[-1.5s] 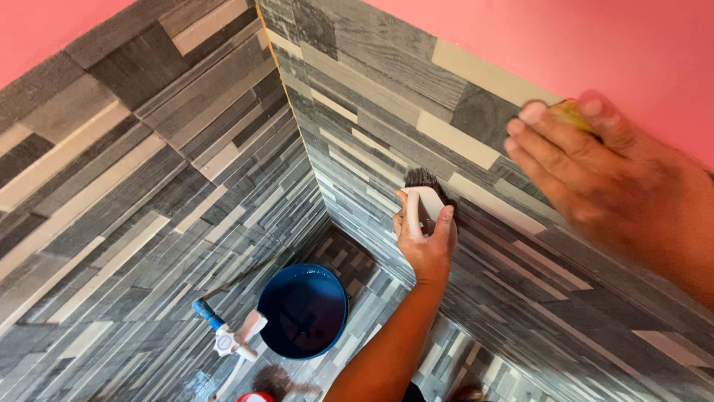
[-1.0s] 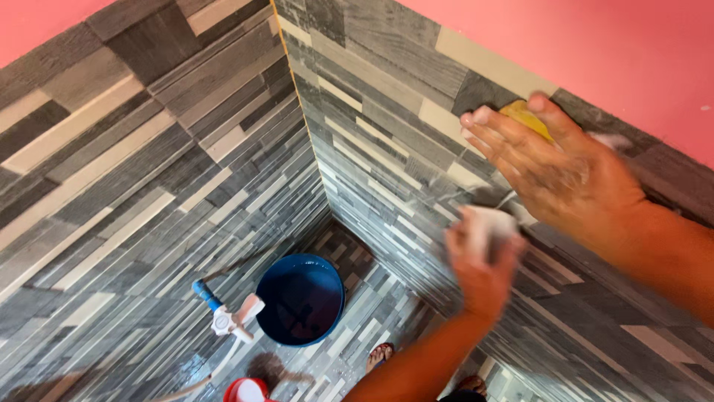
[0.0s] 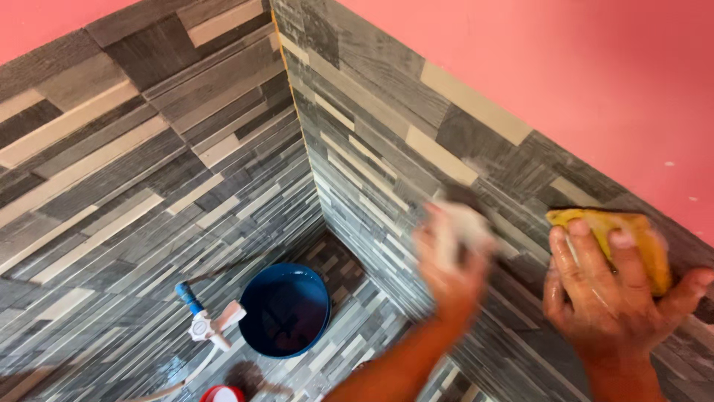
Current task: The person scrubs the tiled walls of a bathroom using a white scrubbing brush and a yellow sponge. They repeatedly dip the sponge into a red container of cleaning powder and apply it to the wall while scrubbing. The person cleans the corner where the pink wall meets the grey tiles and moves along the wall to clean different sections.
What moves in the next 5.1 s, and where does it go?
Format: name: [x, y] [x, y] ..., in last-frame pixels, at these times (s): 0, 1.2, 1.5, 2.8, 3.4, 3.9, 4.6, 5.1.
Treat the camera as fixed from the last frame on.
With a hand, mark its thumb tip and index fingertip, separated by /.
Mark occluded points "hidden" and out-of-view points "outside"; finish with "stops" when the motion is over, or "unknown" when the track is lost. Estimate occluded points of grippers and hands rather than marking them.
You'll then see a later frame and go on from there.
white scrubbing brush: [461, 227] [431, 233] [445, 238] [386, 136] [410, 149] [401, 151] [542, 187] [522, 199]
yellow sponge: [614, 243] [626, 243] [625, 243] [617, 243] [620, 241] [627, 251] [625, 245] [610, 229]
left hand: [487, 239]/[437, 208] [456, 231]/[418, 208] [473, 242]/[432, 214] [417, 145]/[379, 118] [432, 155]/[389, 125] [422, 150]/[391, 126] [537, 211]/[529, 163] [521, 219]/[506, 173]
right hand: [562, 262]/[564, 236] [574, 258]/[567, 236] [573, 260]/[566, 236] [551, 272]/[566, 237] [554, 262]/[570, 230] [561, 263]/[579, 236] [556, 257]/[572, 233] [539, 253]/[558, 226]

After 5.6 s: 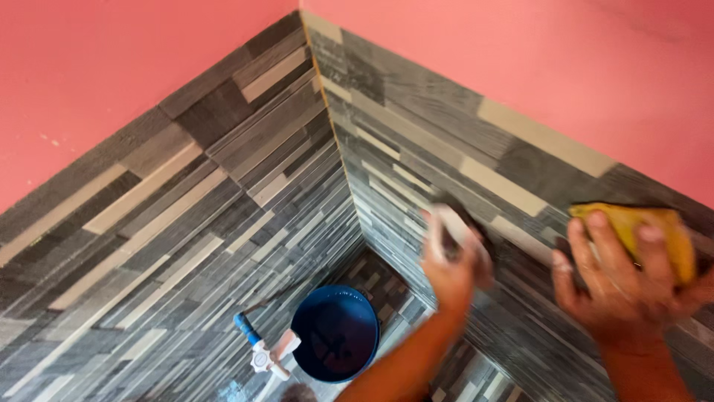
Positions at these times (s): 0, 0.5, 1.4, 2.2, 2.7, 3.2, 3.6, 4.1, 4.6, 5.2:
white scrubbing brush: [460, 237] [439, 227] [399, 203] [350, 156] [370, 167] [424, 204] [499, 275] [520, 330] outside outside
yellow sponge: [636, 234] [629, 251] [615, 253] [626, 253] [642, 253] outside outside outside [480, 382] outside
left hand: [467, 234]/[425, 212] [450, 226]/[410, 204] [408, 193]/[374, 177] [361, 143]/[342, 136] [381, 151]/[348, 139] [449, 206]/[403, 182] [527, 281]/[479, 243] [544, 338]/[512, 299] [397, 389]/[400, 385] outside
right hand: [562, 257]/[584, 226] [579, 286]/[574, 277] [571, 282]/[571, 286] [576, 281]/[576, 283] [585, 281]/[591, 272] outside [711, 334]/[703, 302] outside [475, 396]/[467, 367] outside

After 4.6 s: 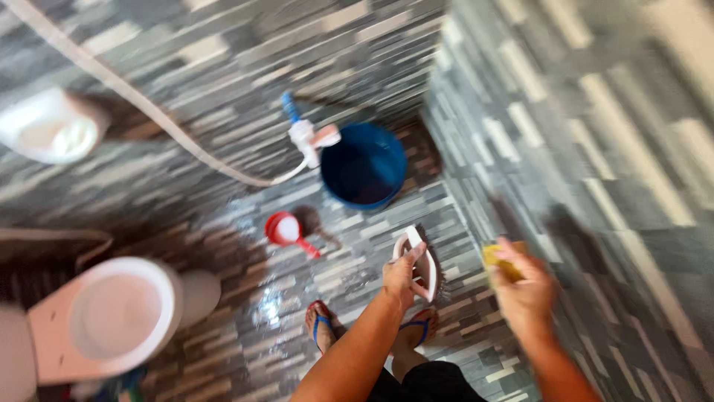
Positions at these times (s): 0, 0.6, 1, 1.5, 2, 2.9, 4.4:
white scrubbing brush: [418, 265] [283, 306] [267, 297] [257, 281] [267, 282] [435, 367] outside
yellow sponge: [505, 260] [302, 280] [285, 262] [302, 244] [301, 250] [479, 362] outside
left hand: [421, 246]/[419, 248] [278, 291]/[279, 293] [264, 287]/[268, 290] [256, 272]/[257, 272] [267, 272]/[269, 274] [451, 358]/[452, 337] outside
right hand: [494, 269]/[501, 245] [307, 287]/[301, 266] [287, 264]/[286, 258] [302, 244]/[303, 245] [301, 256]/[306, 251] [475, 363]/[479, 347] outside

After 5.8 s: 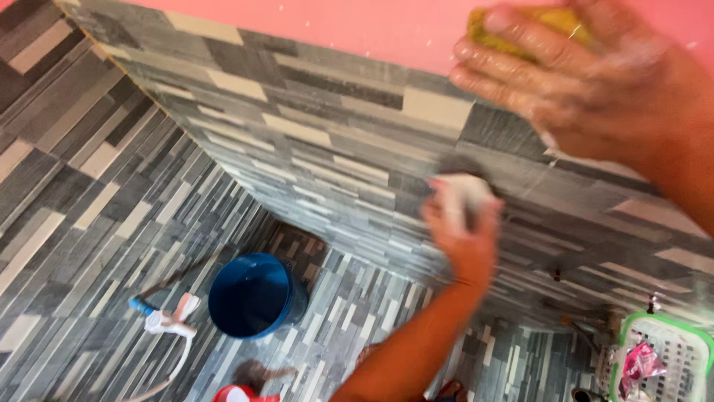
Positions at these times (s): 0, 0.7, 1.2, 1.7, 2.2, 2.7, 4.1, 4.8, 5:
white scrubbing brush: [464, 199] [364, 160] [351, 163] [335, 167] [318, 158] [283, 133] [292, 143] [515, 188] [562, 205]
yellow sponge: [530, 30] [554, 25] [403, 53] [435, 46] [458, 46] [446, 53] [447, 64] [660, 63] outside
left hand: [482, 197]/[434, 175] [375, 154]/[338, 149] [358, 153]/[325, 148] [342, 156]/[317, 157] [316, 144]/[296, 145] [289, 120]/[260, 120] [305, 132]/[274, 130] [514, 186]/[490, 165] [563, 209]/[567, 185]
right hand: [520, 90]/[470, 57] [530, 91]/[487, 59] [412, 107]/[358, 70] [430, 95]/[391, 74] [454, 92]/[414, 77] [445, 98]/[405, 85] [440, 114]/[398, 89] [641, 107]/[570, 89] [670, 91]/[608, 69]

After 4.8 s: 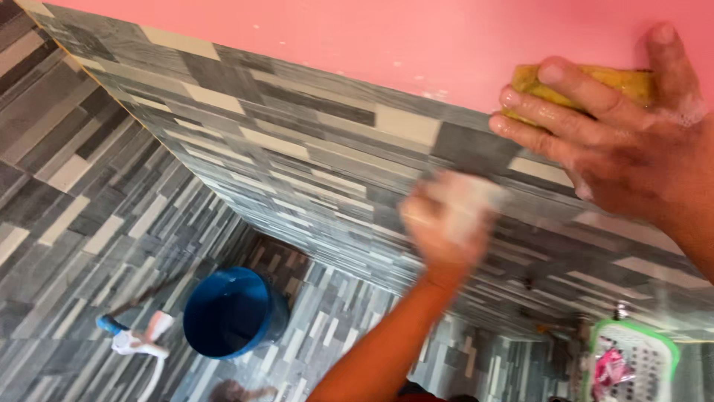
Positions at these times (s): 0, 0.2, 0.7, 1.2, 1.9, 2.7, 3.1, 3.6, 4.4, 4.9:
white scrubbing brush: [469, 201] [508, 218] [572, 237] [612, 253] [404, 169] [502, 222] [497, 233] [501, 248] [382, 235] [373, 225]
yellow sponge: [582, 92] [636, 60] [623, 64] [628, 81] [623, 98] [580, 92] [555, 89] [565, 108] [590, 126] [598, 135]
left hand: [467, 199]/[445, 179] [511, 222]/[511, 199] [570, 256]/[578, 220] [576, 268]/[623, 242] [451, 176]/[405, 155] [510, 226]/[471, 196] [507, 230]/[456, 202] [507, 238]/[454, 216] [395, 222]/[355, 223] [385, 216]/[345, 213]
right hand: [571, 130]/[510, 111] [593, 117]/[541, 95] [585, 119]/[551, 88] [622, 116]/[547, 102] [603, 144]/[543, 120] [573, 118]/[507, 102] [537, 133]/[487, 107] [539, 143]/[499, 111] [563, 173]/[511, 139] [570, 173]/[518, 144]

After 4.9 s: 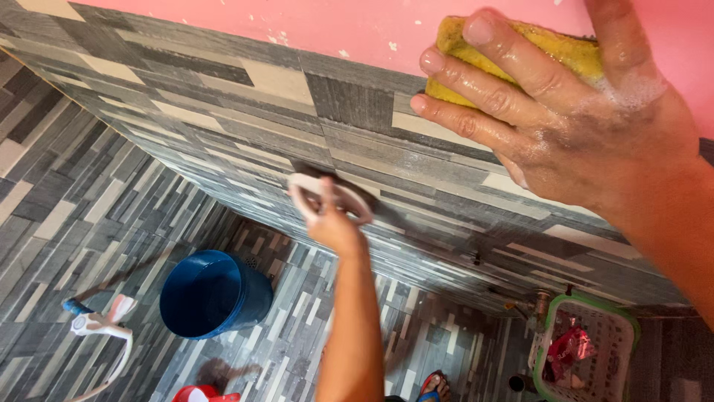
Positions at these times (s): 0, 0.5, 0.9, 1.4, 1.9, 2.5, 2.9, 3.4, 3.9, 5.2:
white scrubbing brush: [330, 198] [363, 208] [464, 269] [374, 264] [392, 264] [412, 283] [421, 289] [679, 268] [677, 283] [625, 288]
yellow sponge: [515, 61] [530, 60] [522, 58] [445, 202] [402, 278] [404, 235] [392, 178] [422, 75] [469, 79] hidden
left hand: [338, 186]/[303, 188] [372, 196]/[332, 197] [478, 264]/[451, 242] [373, 251]/[374, 233] [390, 241]/[388, 237] [403, 242]/[405, 244] [386, 191]/[397, 162] [386, 101]/[431, 82] [416, 118]/[474, 116] [524, 162]/[590, 177]
right hand: [492, 112]/[431, 85] [507, 119]/[450, 88] [508, 93]/[451, 78] [439, 213]/[447, 184] [402, 244]/[398, 237] [435, 281]/[429, 254] [449, 271]/[445, 260] [604, 232]/outside [630, 238]/outside [584, 255]/[684, 303]

